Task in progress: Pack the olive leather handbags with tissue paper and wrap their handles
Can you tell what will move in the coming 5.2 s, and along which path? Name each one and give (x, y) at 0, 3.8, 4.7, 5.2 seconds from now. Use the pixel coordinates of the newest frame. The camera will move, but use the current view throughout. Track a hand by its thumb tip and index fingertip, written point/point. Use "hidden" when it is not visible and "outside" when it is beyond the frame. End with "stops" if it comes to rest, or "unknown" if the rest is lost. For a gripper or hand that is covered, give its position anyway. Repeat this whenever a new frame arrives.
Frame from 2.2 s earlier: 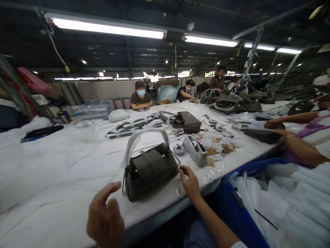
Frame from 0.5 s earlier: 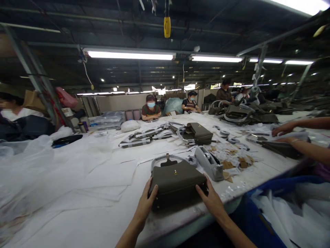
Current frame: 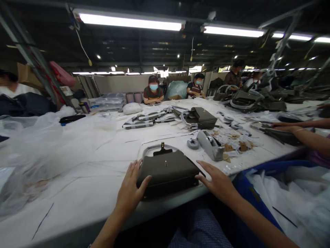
white tissue paper sheet: hidden hidden (98, 168) (106, 171)
left hand: (149, 176)/(143, 161) (163, 191)/(168, 176) (171, 190)/(176, 178) (172, 187)/(171, 173)
right hand: (196, 176)/(195, 162) (181, 227)/(180, 222) (171, 171)/(171, 173) (119, 163)/(119, 155)

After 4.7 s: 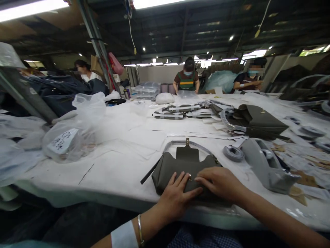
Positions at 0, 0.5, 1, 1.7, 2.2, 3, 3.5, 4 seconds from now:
olive leather handbag: (186, 174) (187, 174) (179, 173) (186, 172) (188, 176) (195, 164) stops
white tissue paper sheet: (124, 148) (131, 152) (145, 146) (185, 169) (189, 173) (193, 164) stops
left hand: (192, 200)/(203, 189) (193, 194)/(195, 179) (189, 189)/(194, 180) (190, 196)/(201, 186) (190, 196)/(198, 186) (185, 177)/(191, 167) unknown
right hand: (196, 178)/(195, 180) (143, 148)/(145, 140) (155, 133)/(146, 130) (196, 185)/(202, 185) (192, 185)/(183, 170) (192, 179)/(185, 168) (191, 177)/(189, 175) (192, 178)/(189, 176)

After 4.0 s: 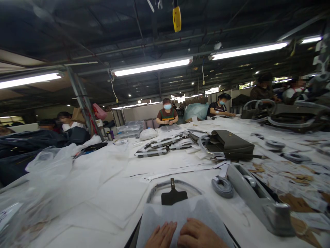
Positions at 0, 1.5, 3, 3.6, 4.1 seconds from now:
white tissue paper sheet: (179, 224) (177, 230) (178, 229) (174, 235) (174, 220)
left hand: (171, 247)/(174, 227) outside/(177, 227) outside/(180, 233) outside/(179, 234) outside/(174, 223)
right hand: outside/(179, 245) outside outside outside/(178, 244) outside/(176, 226)

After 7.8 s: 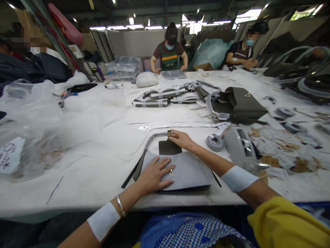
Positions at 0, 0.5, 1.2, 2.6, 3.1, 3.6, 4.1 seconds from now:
olive leather handbag: (171, 169) (172, 171) (172, 171) (171, 160) (172, 165) (172, 170) (178, 168)
folded white paper strip: hidden hidden hidden (197, 106) (184, 118) (168, 142) (174, 168)
left hand: (172, 184)/(175, 167) (172, 184)/(173, 168) (166, 187)/(175, 184) (175, 170)/(178, 160) unknown
right hand: (171, 138)/(169, 131) (179, 171)/(171, 171) (174, 174)/(168, 174) (200, 116)/(201, 112) (187, 121)/(186, 120) (178, 146)/(171, 140) (171, 180)/(164, 168)

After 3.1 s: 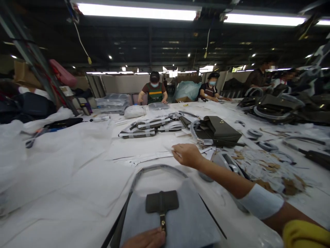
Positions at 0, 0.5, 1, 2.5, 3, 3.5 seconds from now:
olive leather handbag: (163, 212) (163, 222) (171, 216) stops
folded white paper strip: (170, 149) (155, 180) (165, 218) hidden hidden (161, 223)
right hand: (173, 153)/(173, 151) (167, 184)/(159, 177) (163, 240)/(153, 220) unknown

